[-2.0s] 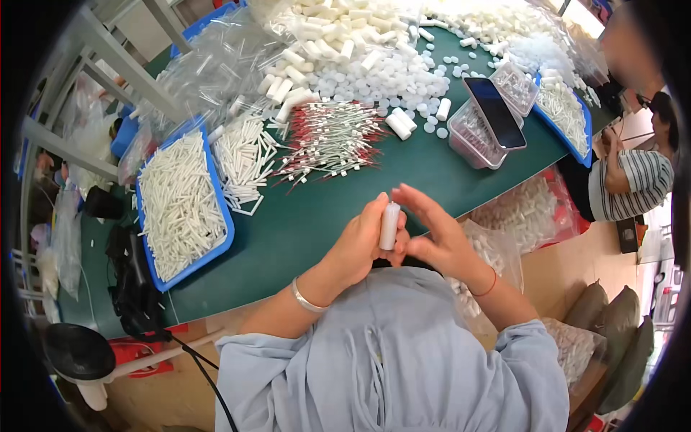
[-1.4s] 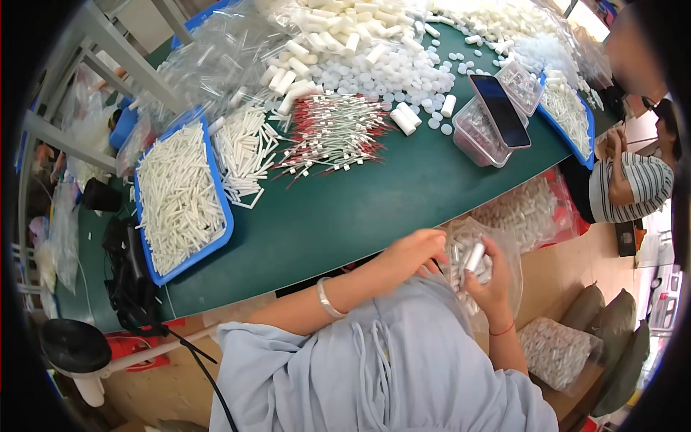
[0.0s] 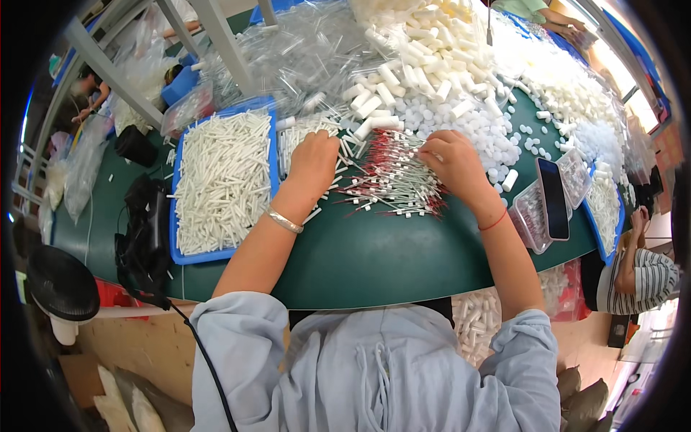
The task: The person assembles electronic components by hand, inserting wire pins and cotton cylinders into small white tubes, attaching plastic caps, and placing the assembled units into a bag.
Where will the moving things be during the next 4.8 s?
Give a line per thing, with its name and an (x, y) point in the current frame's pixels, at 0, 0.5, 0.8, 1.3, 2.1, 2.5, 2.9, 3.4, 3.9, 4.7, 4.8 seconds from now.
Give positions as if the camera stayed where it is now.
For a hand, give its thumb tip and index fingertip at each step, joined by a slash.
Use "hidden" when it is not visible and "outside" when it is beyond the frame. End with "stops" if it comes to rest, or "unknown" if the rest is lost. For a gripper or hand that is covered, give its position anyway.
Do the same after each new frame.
thin white sleeve tube: hidden hidden hidden (418, 181) (436, 167) (460, 138) (465, 150) (471, 166) (469, 171) (464, 177) (464, 175)
wire pin with red lead: hidden (453, 151) (457, 153) (442, 167) (444, 161) (461, 149) (450, 150) (446, 154) (444, 157) (442, 165) (443, 165)
round translucent plastic cap: hidden hidden hidden hidden hidden hidden (431, 137) (429, 145) (427, 149) (436, 164) (437, 164)
left hand: (328, 153)/(331, 152) (326, 144)/(318, 139) (354, 145)/(354, 138) (418, 185)/(419, 179) (439, 172)/(432, 162) (425, 122)/(424, 110) (430, 137)/(432, 130) (427, 146)/(431, 140) (426, 153)/(427, 142) (433, 164)/(434, 161) (434, 170)/(435, 160)
right hand: (424, 156)/(425, 154) (458, 140)/(450, 138) (473, 144)/(459, 141) (462, 156)/(448, 155) (448, 165)/(447, 163) (466, 149)/(459, 148) (457, 158)/(453, 153) (454, 161)/(451, 160) (452, 165)/(452, 160) (445, 171)/(448, 165) (446, 171)/(448, 168)

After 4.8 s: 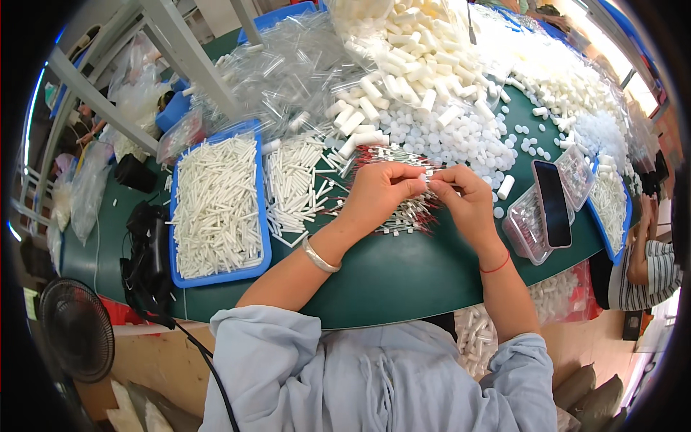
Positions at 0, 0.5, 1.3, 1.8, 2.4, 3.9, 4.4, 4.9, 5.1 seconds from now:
thin white sleeve tube: (453, 188) hidden hidden (449, 158) (431, 178) hidden hidden hidden hidden
round translucent plastic cap: (423, 178) (443, 166) (455, 172) hidden hidden hidden hidden (420, 208) hidden
white cotton cylinder: hidden hidden hidden (365, 105) (410, 190) (417, 191) (400, 212) (415, 209) (414, 211)
clear plastic tube casing: hidden hidden hidden hidden hidden hidden (396, 212) (414, 210) (413, 212)
left hand: (420, 185)/(422, 174) (419, 144)/(422, 125) (354, 99)/(353, 89) (369, 107)/(365, 99) (406, 185)/(414, 184) (406, 211)/(405, 188) (422, 216)/(402, 209) (413, 194)/(411, 217) (416, 203)/(415, 225)
right hand: (434, 185)/(435, 182) (451, 168)/(447, 169) (461, 159)/(456, 161) (445, 167)/(437, 159) (427, 187)/(425, 176) (422, 202)/(422, 182) (409, 223)/(405, 196) (412, 220)/(414, 191) (411, 231)/(393, 194)

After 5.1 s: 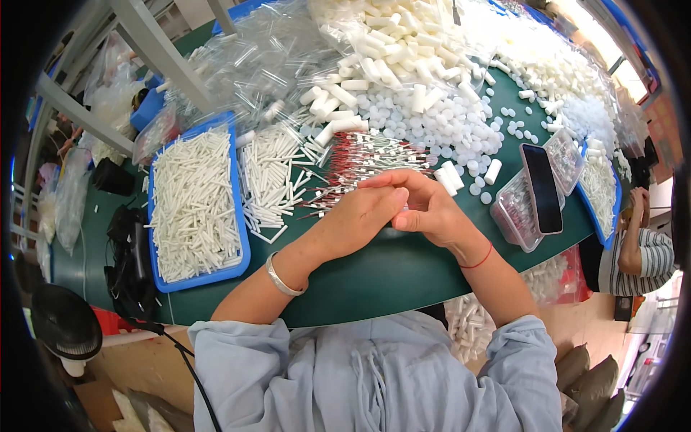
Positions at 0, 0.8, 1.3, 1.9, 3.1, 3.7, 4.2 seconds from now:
white cotton cylinder: (397, 200) (392, 208) (394, 231) (458, 326) hidden hidden hidden
clear plastic tube casing: (396, 201) (392, 208) (394, 231) (458, 326) hidden hidden hidden
left hand: (400, 192)/(399, 215) (395, 180)/(395, 216) (382, 182)/(406, 224) (458, 292)/(470, 319) (337, 164)/(336, 157) (300, 157)/(303, 152) (312, 159)/(313, 152)
right hand: (394, 222)/(374, 183) (406, 193)/(372, 178) (397, 264)/(402, 200) (448, 342)/(467, 307) (415, 162)/(414, 159) (439, 146)/(439, 141) (422, 157)/(420, 148)

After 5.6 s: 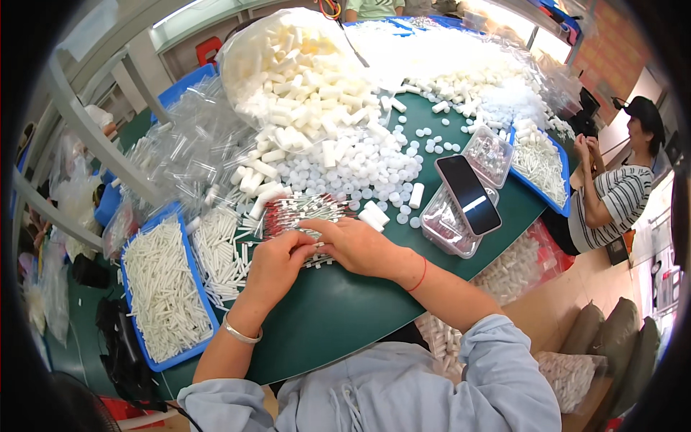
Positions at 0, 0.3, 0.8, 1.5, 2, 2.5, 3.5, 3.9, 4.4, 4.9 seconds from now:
thin white sleeve tube: hidden (327, 232) (360, 169) (371, 181) (372, 180) (366, 187) (356, 199) (352, 199) (384, 166) (342, 189)
wire pin with red lead: hidden (331, 229) (366, 178) (347, 190) (345, 191) (340, 197) (339, 206) (337, 205) hidden hidden
round translucent plastic cap: hidden hidden hidden (322, 199) (321, 205) (323, 202) (332, 209) (330, 207) (367, 178) hidden
left hand: (312, 248)/(310, 241) (321, 231)/(316, 229) (313, 167)/(310, 159) (316, 201)/(327, 189) (321, 209)/(322, 194) (319, 207)/(323, 190) (322, 209)/(329, 203) (328, 210)/(327, 202) (323, 165)/(330, 157) (332, 206)/(331, 195)
right hand: (323, 248)/(306, 224) (331, 236)/(327, 222) (363, 183)/(367, 176) (357, 188)/(354, 181) (358, 189)/(356, 181) (352, 197)/(350, 188) (344, 210)/(342, 203) (340, 207)/(335, 203) (375, 168)/(370, 170) (344, 197)/(345, 191)

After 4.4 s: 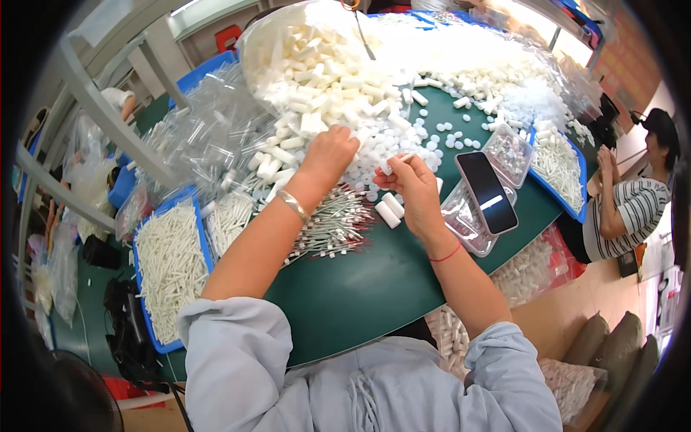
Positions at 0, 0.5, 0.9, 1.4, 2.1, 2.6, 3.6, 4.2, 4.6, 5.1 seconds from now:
thin white sleeve tube: (405, 159) (361, 179) (344, 202) hidden hidden hidden hidden hidden hidden hidden
round translucent plastic cap: (387, 170) hidden hidden hidden hidden hidden hidden (351, 221) hidden hidden
white cotton cylinder: hidden (345, 190) (329, 209) (330, 207) (348, 204) (378, 175) (338, 221) (337, 231) (336, 237) (335, 246)
clear plastic tube casing: hidden hidden hidden hidden hidden (332, 137) (334, 222) (335, 231) (335, 237) (335, 246)
left hand: (343, 154)/(350, 147) (351, 196)/(350, 185) (324, 198)/(331, 199) (333, 220)/(325, 201) (260, 141)/(262, 132) (338, 140)/(332, 134) (350, 223)/(341, 220) (338, 211)/(350, 236) (341, 225)/(347, 251) (330, 219)/(346, 247)
right hand: (396, 160)/(390, 162) (363, 188)/(364, 182) (349, 207)/(348, 199) (362, 217)/(342, 199) (351, 213)/(353, 197) (377, 182)/(381, 171) (350, 229)/(345, 212) (346, 235)/(341, 211) (342, 250)/(319, 227) (341, 225)/(316, 222)

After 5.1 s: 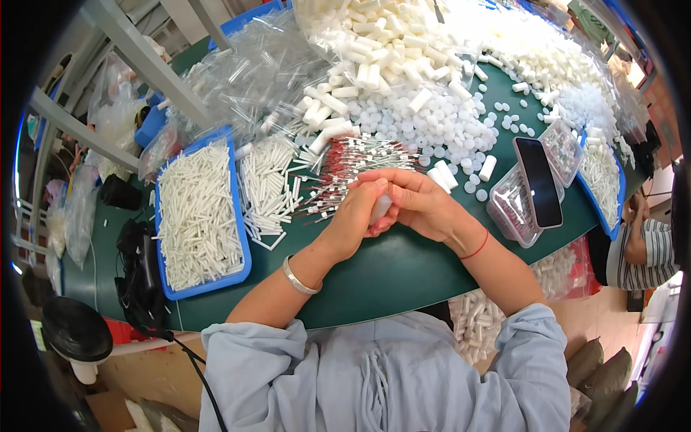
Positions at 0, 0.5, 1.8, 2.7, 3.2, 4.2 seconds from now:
thin white sleeve tube: hidden hidden hidden hidden (331, 151) (382, 179)
wire pin with red lead: hidden hidden hidden (403, 169) (419, 149) (404, 158)
left hand: (379, 178)/(390, 210) (371, 167)/(397, 201) (290, 155)/(291, 150) (296, 162)/(292, 163) (329, 160)/(325, 150) (383, 186)/(385, 176)
right hand: (392, 185)/(361, 179) (403, 207)/(390, 152) (485, 301)/(488, 284) (393, 171)/(394, 167) (431, 139)/(418, 137) (422, 147)/(408, 145)

